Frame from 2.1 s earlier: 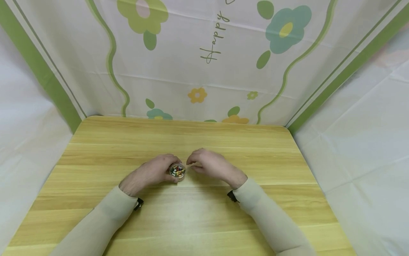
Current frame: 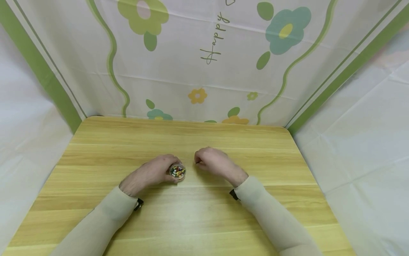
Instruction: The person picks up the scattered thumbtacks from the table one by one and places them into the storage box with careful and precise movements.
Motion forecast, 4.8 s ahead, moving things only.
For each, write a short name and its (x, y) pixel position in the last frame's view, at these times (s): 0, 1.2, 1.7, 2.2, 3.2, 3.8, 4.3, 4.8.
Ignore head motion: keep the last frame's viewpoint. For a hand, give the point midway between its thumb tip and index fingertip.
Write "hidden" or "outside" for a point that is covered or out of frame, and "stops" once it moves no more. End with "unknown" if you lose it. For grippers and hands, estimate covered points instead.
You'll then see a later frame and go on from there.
small colored thumbtack: (196, 163) (182, 168) hidden hidden hidden hidden hidden hidden
small colored thumbtack: hidden hidden hidden (207, 160) (202, 158) (191, 164) (182, 165) (180, 167)
right hand: (197, 165) (184, 171) (200, 161) (207, 162) (204, 163) (191, 166) (181, 168) (180, 168)

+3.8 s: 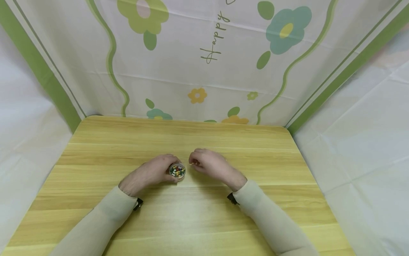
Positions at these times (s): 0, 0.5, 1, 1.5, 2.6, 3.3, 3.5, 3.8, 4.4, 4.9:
small colored thumbtack: (191, 164) (182, 165) (180, 167) hidden hidden hidden hidden hidden hidden hidden
small dark thumbtack: hidden hidden hidden hidden (212, 162) (205, 160) (202, 161) (196, 160) (183, 163) (178, 168)
right hand: (191, 166) (181, 167) (180, 167) (196, 159) (214, 165) (207, 164) (202, 164) (196, 162) (183, 164) (178, 169)

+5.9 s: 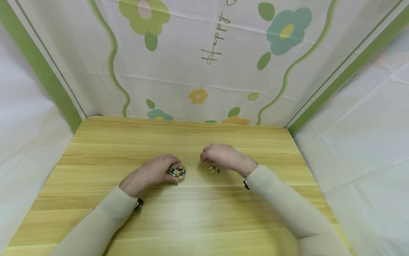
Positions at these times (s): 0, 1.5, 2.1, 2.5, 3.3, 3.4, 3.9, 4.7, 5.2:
white thumbtack: (204, 161) (198, 159) (192, 161) (186, 163) (179, 171) (178, 172) (178, 172) hidden hidden
right hand: (205, 166) (204, 164) (193, 163) (186, 165) (179, 173) (181, 172) (196, 167) (208, 172) (209, 172)

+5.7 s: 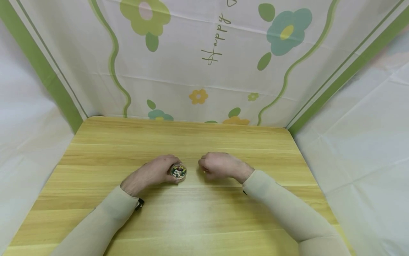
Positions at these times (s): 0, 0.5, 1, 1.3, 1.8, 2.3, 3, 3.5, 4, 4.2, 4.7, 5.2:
yellow thumbtack: (204, 171) (200, 169) (199, 169) (197, 168) (192, 167) (182, 164) (181, 168) stops
red thumbtack: hidden hidden hidden hidden hidden hidden hidden (213, 165) (213, 165) (212, 164) (211, 162) (200, 159)
right hand: (207, 173) (203, 171) (200, 171) (200, 171) (192, 169) (182, 165) (186, 162) (204, 161) (216, 168) (216, 169) (213, 165) (200, 161)

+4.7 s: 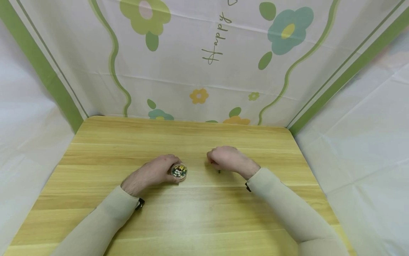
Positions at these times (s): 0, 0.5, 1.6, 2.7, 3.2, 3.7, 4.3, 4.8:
red thumbtack: (212, 161) (201, 159) (180, 170) hidden hidden hidden hidden hidden
dark red thumbtack: hidden hidden hidden (216, 164) (214, 162) (212, 161) (202, 162) (193, 163)
right hand: (213, 165) (200, 161) (180, 175) (214, 162) (216, 163) (214, 163) (203, 164) unknown

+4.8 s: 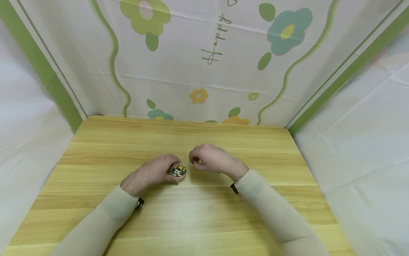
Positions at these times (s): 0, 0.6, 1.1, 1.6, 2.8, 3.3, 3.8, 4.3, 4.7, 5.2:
dark red thumbtack: (193, 163) (182, 166) (180, 167) hidden hidden hidden hidden hidden hidden hidden
small dark thumbtack: hidden hidden hidden hidden (213, 161) (207, 159) (194, 160) (183, 164) (180, 169) hidden

